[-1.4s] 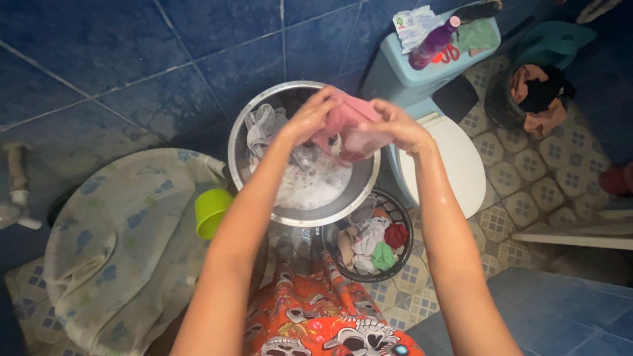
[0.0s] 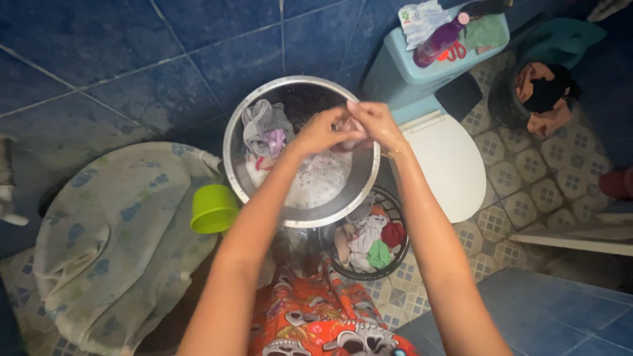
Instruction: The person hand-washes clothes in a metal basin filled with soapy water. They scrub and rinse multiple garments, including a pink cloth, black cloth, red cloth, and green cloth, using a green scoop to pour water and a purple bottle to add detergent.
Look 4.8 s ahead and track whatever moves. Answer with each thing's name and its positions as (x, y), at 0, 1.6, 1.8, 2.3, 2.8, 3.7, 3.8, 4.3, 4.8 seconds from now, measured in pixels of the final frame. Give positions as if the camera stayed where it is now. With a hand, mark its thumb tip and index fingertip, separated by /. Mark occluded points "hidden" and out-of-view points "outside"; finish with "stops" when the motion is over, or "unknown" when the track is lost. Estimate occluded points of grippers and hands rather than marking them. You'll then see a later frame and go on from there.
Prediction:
pink cloth: (350, 132) (365, 127) (361, 125) (341, 128) (344, 128) (338, 133) (332, 127) (328, 127) (335, 139)
purple bottle: (439, 41) (424, 35) (414, 42) (464, 43) (419, 33) stops
left hand: (357, 137)/(353, 118) (368, 130)/(372, 112) (364, 115)/(365, 109) (342, 121)/(344, 118) (340, 126)/(347, 125) (334, 106)/(341, 120) (333, 106)/(340, 121) (318, 102)/(321, 101) (339, 120)/(352, 125)
right hand: (352, 108)/(352, 124) (396, 93)/(384, 83) (392, 97)/(388, 76) (441, 65)/(471, 49) (380, 94)/(365, 99) (340, 104)/(342, 111) (343, 105)/(343, 112) (349, 122)/(345, 121) (342, 120)/(341, 116)

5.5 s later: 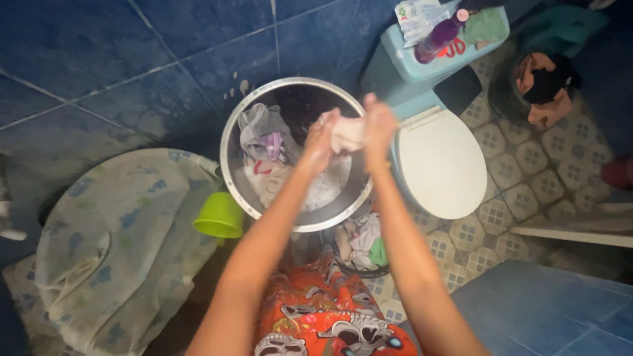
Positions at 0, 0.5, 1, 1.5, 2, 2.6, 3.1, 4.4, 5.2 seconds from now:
pink cloth: (347, 134) (346, 140) (343, 140) (346, 138) (342, 137) (329, 150) (321, 135) (383, 229) (383, 229)
beige cloth: (274, 184) (274, 184) (274, 184) (274, 184) (274, 184) (274, 184) (274, 184) (294, 165) (307, 140)
left hand: (335, 117)/(341, 120) (343, 119)/(350, 122) (340, 119)/(356, 124) (346, 117)/(353, 133) (336, 109)/(344, 122) (334, 109)/(341, 119) (318, 107)/(305, 101) (299, 172)/(297, 173) (321, 109)/(320, 112)
right hand: (366, 107)/(367, 122) (343, 115)/(344, 125) (347, 117)/(347, 123) (353, 120)/(350, 122) (354, 125)/(351, 130) (331, 121)/(331, 120) (338, 108)/(324, 111) (364, 175)/(369, 169) (320, 128)/(328, 124)

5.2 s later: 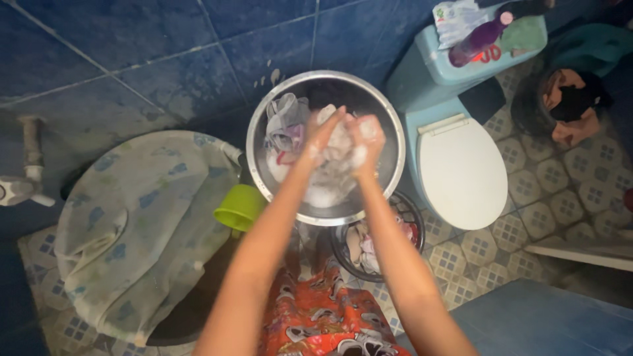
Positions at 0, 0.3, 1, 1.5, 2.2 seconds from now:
beige cloth: (337, 148) (349, 141) (345, 139) (340, 184) (360, 130)
left hand: (339, 112)/(338, 115) (340, 117)/(351, 120) (303, 108)/(308, 108) (321, 197)/(321, 188) (372, 136)/(357, 116)
right hand: (341, 132)/(349, 129) (358, 102)/(359, 117) (365, 137)/(372, 138) (349, 197)/(350, 185) (375, 106)/(355, 104)

